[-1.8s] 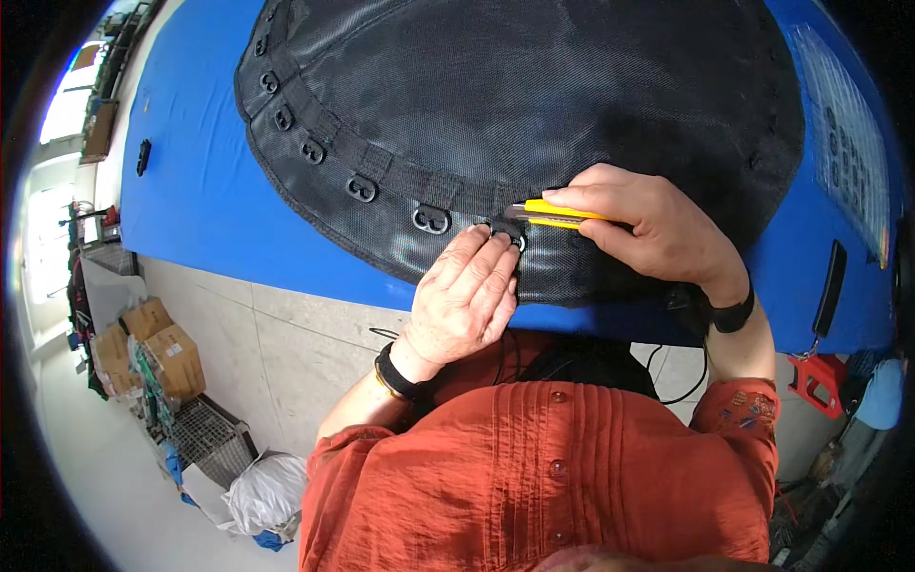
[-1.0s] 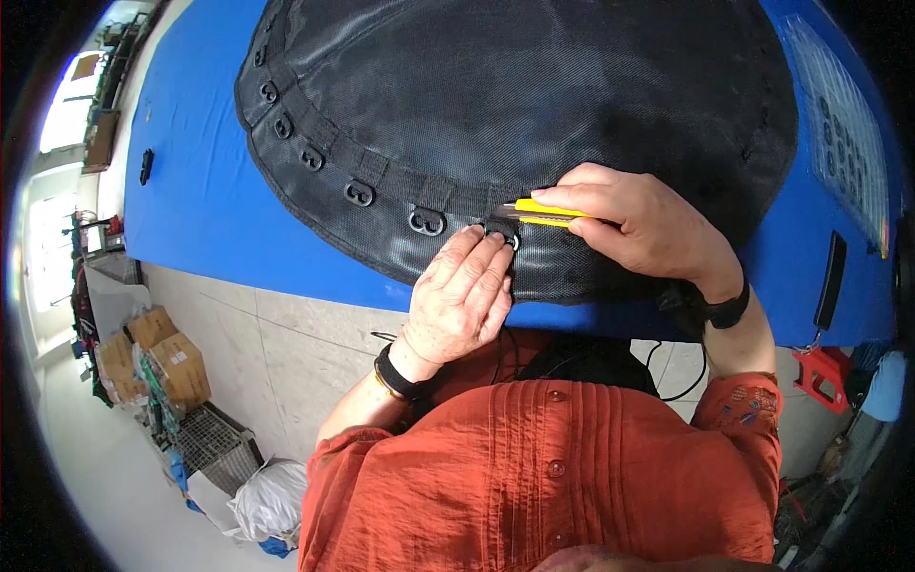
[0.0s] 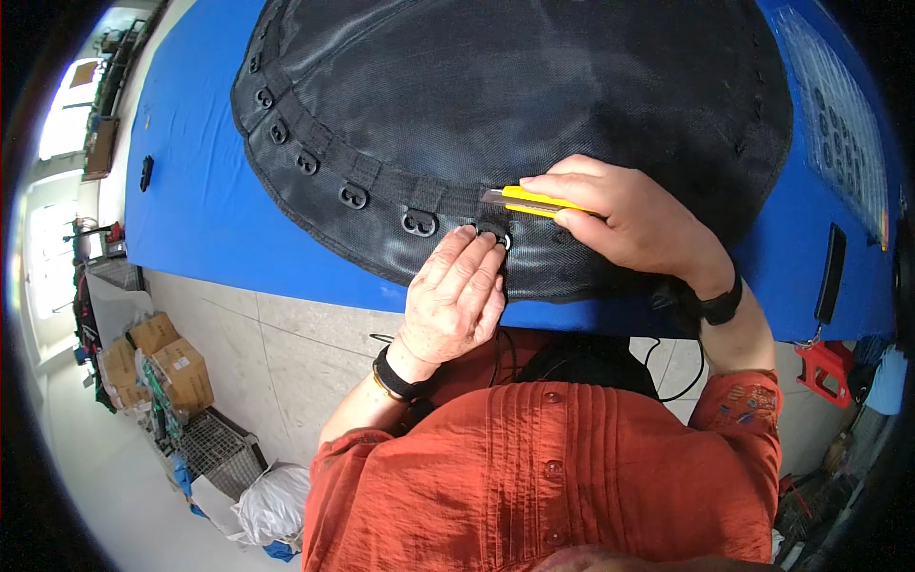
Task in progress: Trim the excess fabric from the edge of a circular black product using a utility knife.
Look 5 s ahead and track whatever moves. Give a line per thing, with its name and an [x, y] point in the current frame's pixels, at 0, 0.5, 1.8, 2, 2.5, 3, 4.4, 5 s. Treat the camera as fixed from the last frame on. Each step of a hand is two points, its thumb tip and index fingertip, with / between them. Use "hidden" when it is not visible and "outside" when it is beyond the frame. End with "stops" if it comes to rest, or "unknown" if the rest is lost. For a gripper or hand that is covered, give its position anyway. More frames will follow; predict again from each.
yellow utility knife: [543, 204] [552, 214] [558, 211] [559, 210] [549, 202] [526, 207] [575, 217] [566, 223]
right hand: [566, 214]/[529, 185] [578, 225]/[540, 198] [576, 222]/[542, 194] [575, 221]/[543, 196] [563, 215]/[530, 187] [538, 217]/[509, 191] [594, 233]/[564, 193] [583, 237]/[564, 203]

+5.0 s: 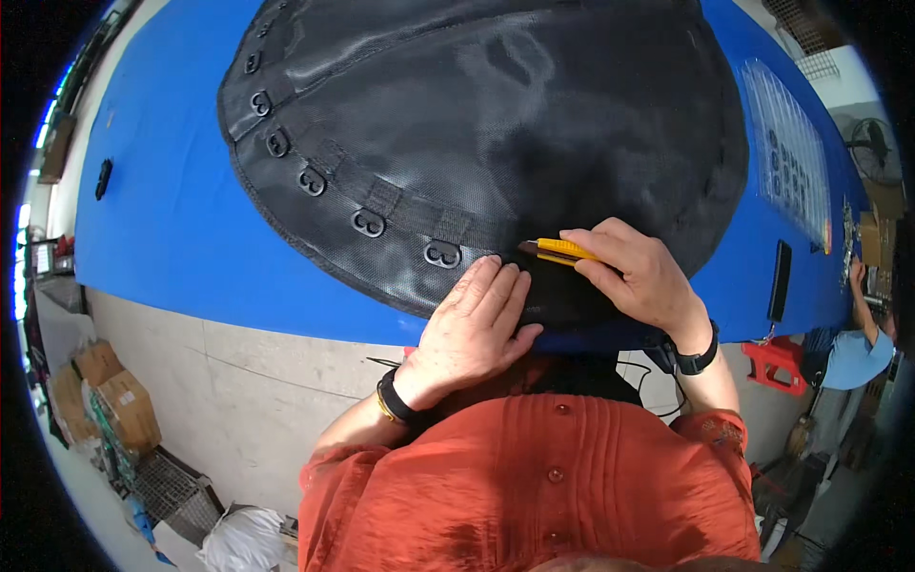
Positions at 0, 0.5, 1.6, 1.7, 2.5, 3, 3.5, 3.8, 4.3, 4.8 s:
right hand: [583, 265]/[568, 235] [575, 268]/[562, 236] [571, 261]/[566, 231] [573, 261]/[566, 232] [573, 272]/[564, 243] [572, 271]/[563, 243] [569, 273]/[563, 245] [564, 274]/[559, 245] [563, 274]/[559, 246] [572, 260]/[566, 233]

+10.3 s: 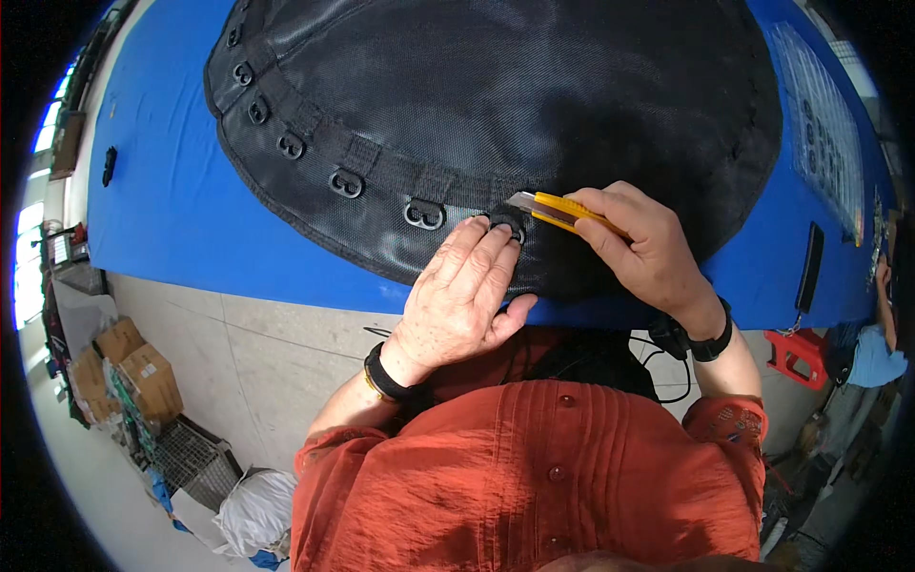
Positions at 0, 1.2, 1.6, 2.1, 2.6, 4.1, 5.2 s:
yellow utility knife: [563, 213] [557, 215] [568, 220] [556, 210] [558, 201] [552, 204] [545, 205]
right hand: [583, 224]/[572, 197] [577, 229]/[568, 202] [587, 231]/[576, 206] [572, 222]/[565, 199] [570, 202]/[548, 180] [574, 215]/[546, 192] [565, 212]/[536, 192]

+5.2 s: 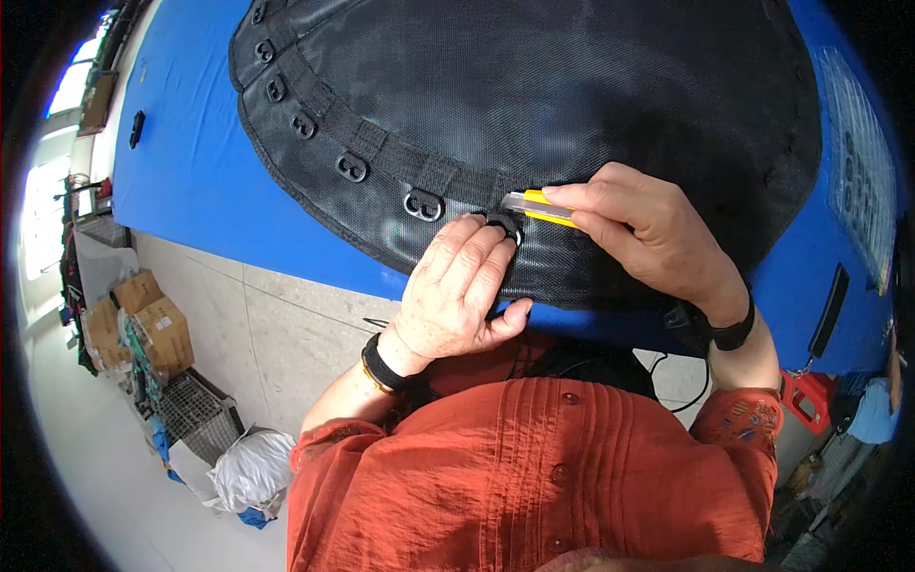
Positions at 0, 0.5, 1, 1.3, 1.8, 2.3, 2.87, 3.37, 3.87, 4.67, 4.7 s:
yellow utility knife: [558, 209] [563, 213] [559, 209] [572, 184] [567, 218] [567, 209] [568, 213] [564, 206] [556, 208] stops
right hand: [579, 219]/[550, 194] [581, 222]/[555, 196] [580, 216]/[555, 191] [596, 198]/[578, 172] [587, 225]/[563, 204] [585, 219]/[565, 198] [591, 221]/[567, 205] [588, 215]/[564, 194] [580, 219]/[552, 195] stops

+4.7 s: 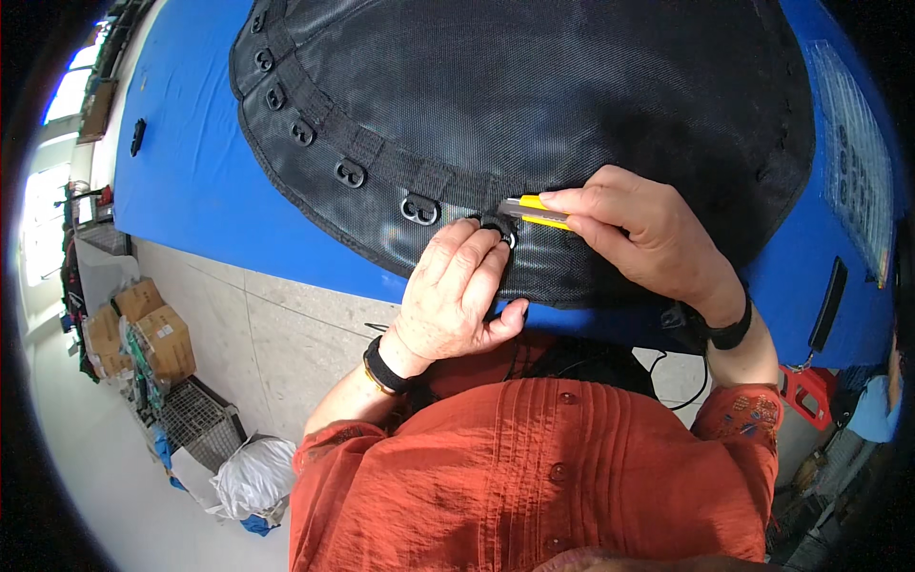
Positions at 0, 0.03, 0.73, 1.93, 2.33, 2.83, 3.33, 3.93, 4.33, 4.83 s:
yellow utility knife: [553, 212] [553, 211] [540, 214] [526, 197] [539, 179] [572, 123] [588, 110] [585, 101] stops
left hand: [522, 298]/[505, 245] [521, 298]/[506, 246] [514, 297]/[497, 247] [488, 289]/[469, 239] [495, 289]/[479, 237] [464, 257]/[444, 200] [409, 208]/[354, 141] [397, 201]/[355, 150] [395, 195]/[359, 148] unknown
right hand: [577, 224]/[548, 200] [577, 224]/[548, 200] [559, 229]/[532, 205] [544, 220]/[507, 188] [553, 207]/[523, 168] [591, 148]/[566, 101] [596, 131]/[576, 86] [588, 111]/[567, 78] [587, 110]/[566, 83] [582, 104]/[564, 77]

